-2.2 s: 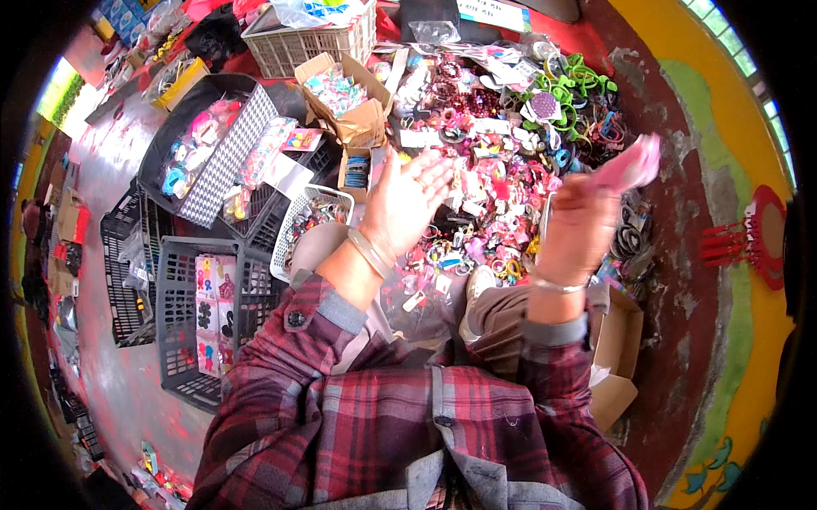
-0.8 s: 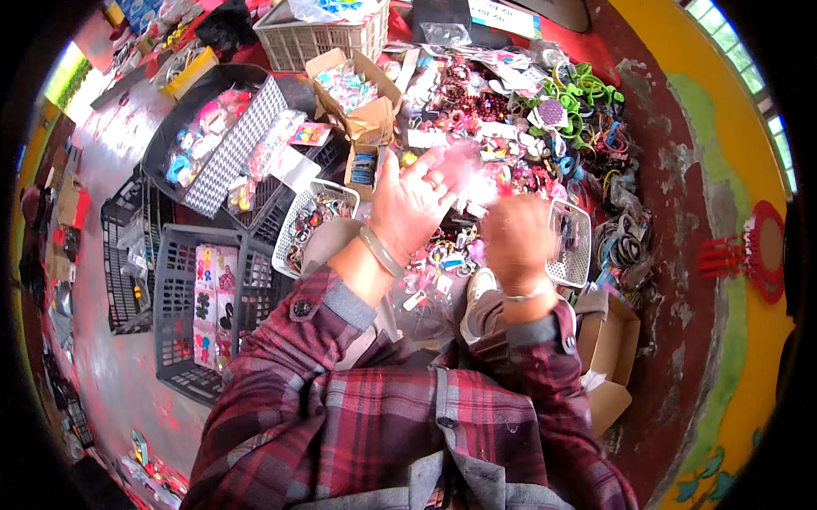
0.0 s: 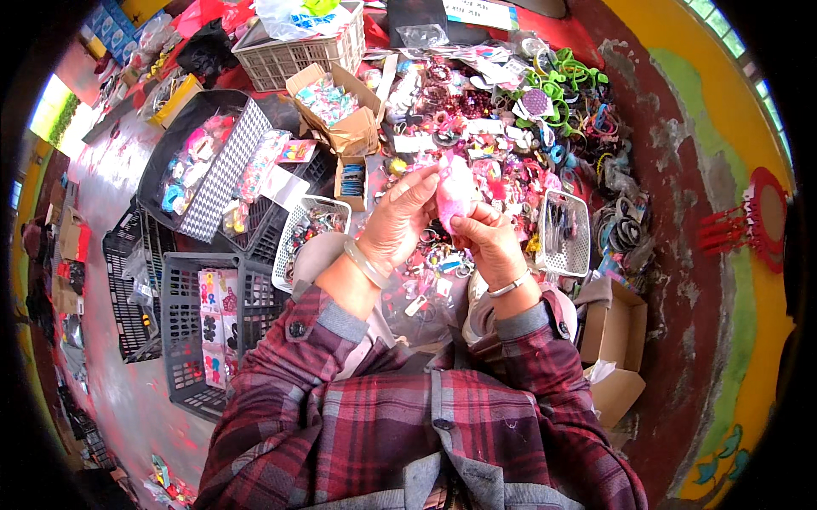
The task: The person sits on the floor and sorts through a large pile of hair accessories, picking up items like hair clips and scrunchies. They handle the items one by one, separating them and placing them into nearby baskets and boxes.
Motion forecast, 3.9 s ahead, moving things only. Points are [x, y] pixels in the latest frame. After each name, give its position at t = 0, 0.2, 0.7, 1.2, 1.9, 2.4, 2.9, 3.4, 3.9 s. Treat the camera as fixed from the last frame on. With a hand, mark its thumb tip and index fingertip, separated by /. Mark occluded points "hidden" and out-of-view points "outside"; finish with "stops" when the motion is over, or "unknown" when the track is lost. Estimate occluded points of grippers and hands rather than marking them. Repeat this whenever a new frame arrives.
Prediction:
left hand: [426, 176]/[447, 168] [431, 181]/[442, 172] [420, 186]/[434, 173] [438, 187]/[448, 172] [436, 186]/[444, 185] [419, 172]/[442, 181] [439, 197]/[448, 186] [435, 193]/[449, 190] [431, 188]/[443, 178]
right hand: [456, 219]/[459, 220] [449, 223]/[451, 222] [468, 204]/[451, 199] [475, 206]/[476, 186] [473, 204]/[463, 202] [478, 209]/[477, 191] [478, 199]/[478, 181] [506, 187]/[497, 179] [499, 194]/[515, 172]

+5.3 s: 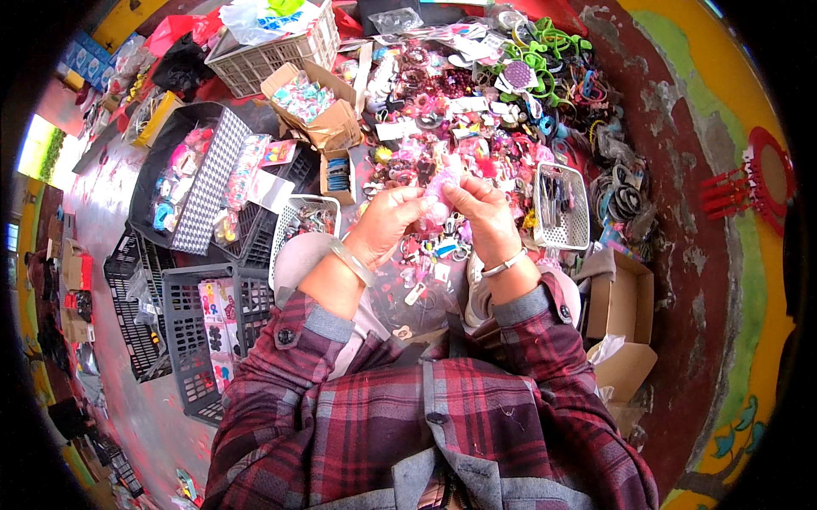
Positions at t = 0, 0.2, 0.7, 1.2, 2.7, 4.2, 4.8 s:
pink frilly hair clip: [439, 193] [453, 205] [429, 200] [434, 211] [440, 198] [429, 164] [427, 160]
white wiping cloth: [605, 349] [605, 349] [605, 349] [606, 346] [450, 174] [461, 185] [438, 156]
left hand: [430, 200]/[441, 197] [436, 209]/[445, 209] [418, 190]/[436, 186] [435, 197]/[445, 196] [442, 187]/[456, 170] [424, 166]/[437, 144] [435, 189]/[442, 140]
right hand: [447, 188]/[442, 188] [471, 172]/[464, 179] [638, 316]/[636, 318] [613, 344]/[609, 345] [458, 159]/[453, 152] [471, 174]/[462, 172] [454, 182]/[439, 175]

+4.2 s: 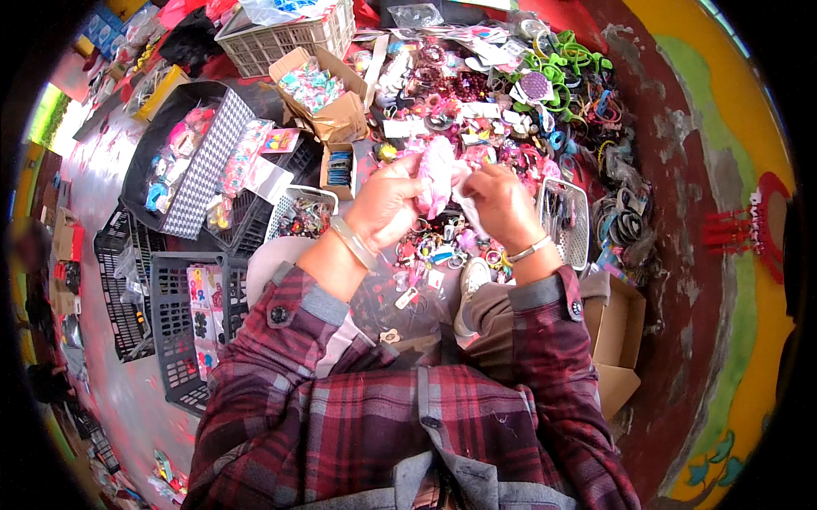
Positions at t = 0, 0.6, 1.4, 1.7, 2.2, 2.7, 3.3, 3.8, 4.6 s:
pink frilly hair clip: [437, 176] [434, 172] [451, 188] [449, 202] [414, 173] [402, 159] [406, 160] [405, 156] [430, 176]
white wiping cloth: [468, 204] [449, 172] [501, 174] [469, 173] [492, 183] [440, 180] [442, 179] [436, 165] [505, 177]
left hand: [431, 179]/[447, 156] [441, 205]/[452, 152] [445, 206]/[464, 171] [442, 218]/[466, 184] [418, 168]/[426, 161] [413, 160]/[424, 158] [418, 159]/[429, 153] [418, 156]/[440, 158] [443, 182]/[451, 167]
right hand: [479, 189]/[469, 187] [460, 199]/[446, 190] [516, 175]/[506, 155] [482, 177]/[471, 169] [514, 155]/[513, 146] [438, 201]/[435, 191] [449, 201]/[448, 190] [441, 197]/[432, 181] [539, 158]/[536, 140]

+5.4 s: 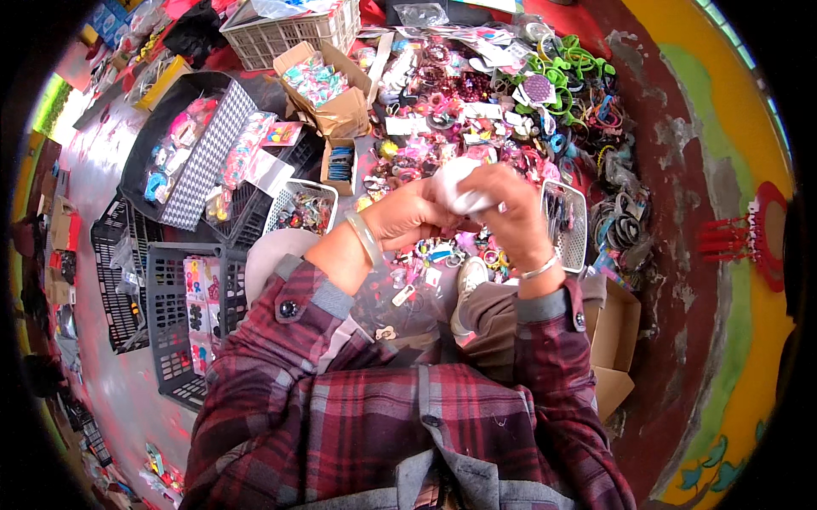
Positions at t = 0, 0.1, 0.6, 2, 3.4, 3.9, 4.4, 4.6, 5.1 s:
pink frilly hair clip: [445, 192] [446, 195] [452, 208] [452, 186] [448, 188] [465, 177] [449, 171] [448, 167] [459, 180]
white wiping cloth: [461, 185] [452, 183] [463, 174] [518, 170] [473, 172] [492, 166] [519, 172] [507, 156] [509, 167]
left hand: [459, 219]/[475, 189] [455, 225]/[471, 201] [455, 234]/[475, 198] [438, 166]/[464, 168] [445, 171]/[460, 172] [443, 179]/[458, 178] [431, 168]/[441, 158] [431, 165]/[441, 153] [445, 179]/[457, 166]
right hand: [485, 195]/[474, 181] [468, 198]/[455, 187] [476, 187]/[464, 176] [533, 161]/[533, 143] [490, 176]/[478, 158] [512, 169]/[502, 146] [538, 163]/[542, 142] [529, 164]/[536, 141] [512, 168]/[509, 156]

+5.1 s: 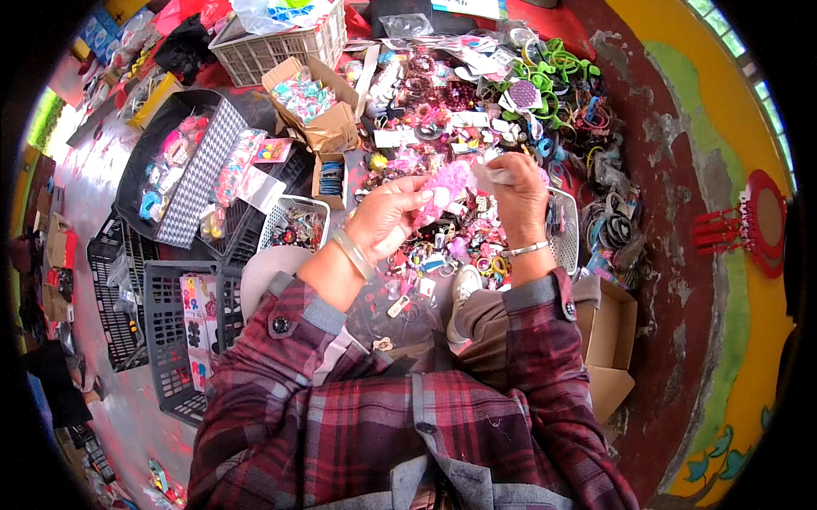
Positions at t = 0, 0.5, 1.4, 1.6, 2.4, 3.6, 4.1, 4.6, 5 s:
pink frilly hair clip: [444, 191] [442, 188] [406, 172] [411, 174] [413, 174] [411, 168] [413, 185] [444, 218] [443, 226]
white wiping cloth: [493, 176] [504, 169] [470, 181] [478, 171] [451, 189] [602, 265] [603, 353] [576, 365] hidden
left hand: [430, 191]/[442, 177] [429, 192]/[439, 174] [406, 175]/[407, 152] [418, 180]/[419, 157] [422, 183]/[425, 165] [406, 174]/[413, 159] [409, 188]/[415, 176] [445, 227]/[457, 209] [439, 237]/[441, 200]
right hand: [496, 176]/[492, 165] [511, 172]/[507, 161] [491, 173]/[489, 159] [483, 180]/[488, 160] [451, 196]/[451, 181] [621, 269]/[610, 266] [629, 357]/[619, 355] [601, 352]/[592, 354] [508, 251]/[488, 224]

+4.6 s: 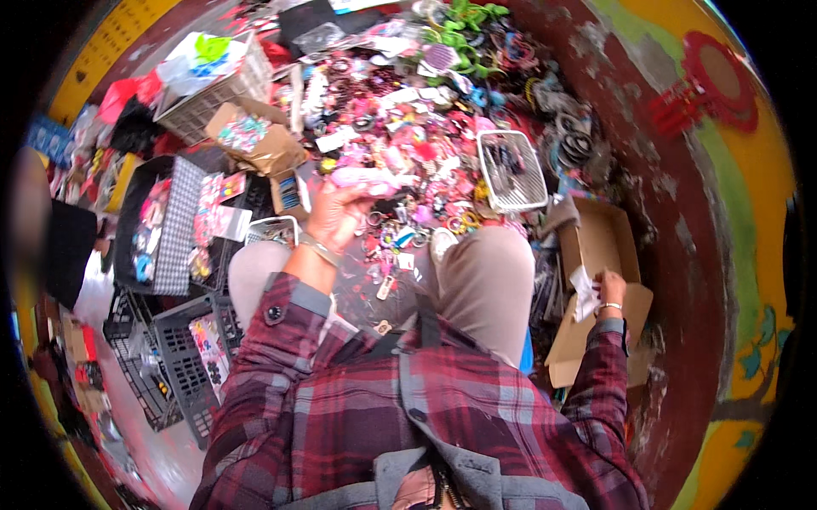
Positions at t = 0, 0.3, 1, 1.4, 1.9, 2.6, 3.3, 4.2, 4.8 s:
pink frilly hair clip: [368, 180] [348, 180] [340, 167] [339, 180] [341, 191] [337, 195] [339, 201] [339, 195] [374, 205]
small clear plastic bag: hidden hidden [233, 222] [233, 222] [238, 220] [234, 223] [234, 220] [232, 224] [199, 158]
left hand: [370, 187]/[378, 168] [343, 188]/[338, 160] [248, 247]/[258, 247] [255, 238]/[263, 241] [255, 235]/[258, 235] [260, 238]/[260, 233] [251, 232]/[255, 233] [259, 247]/[261, 244] [208, 169]/[215, 160]
right hand: [605, 272]/[597, 276] [409, 177]/[394, 166] [362, 156]/[357, 157] [352, 165]/[349, 169] [350, 173]/[349, 176] [347, 177]/[344, 178] [350, 184]/[347, 182] [353, 180]/[350, 180] [370, 156]/[365, 172]

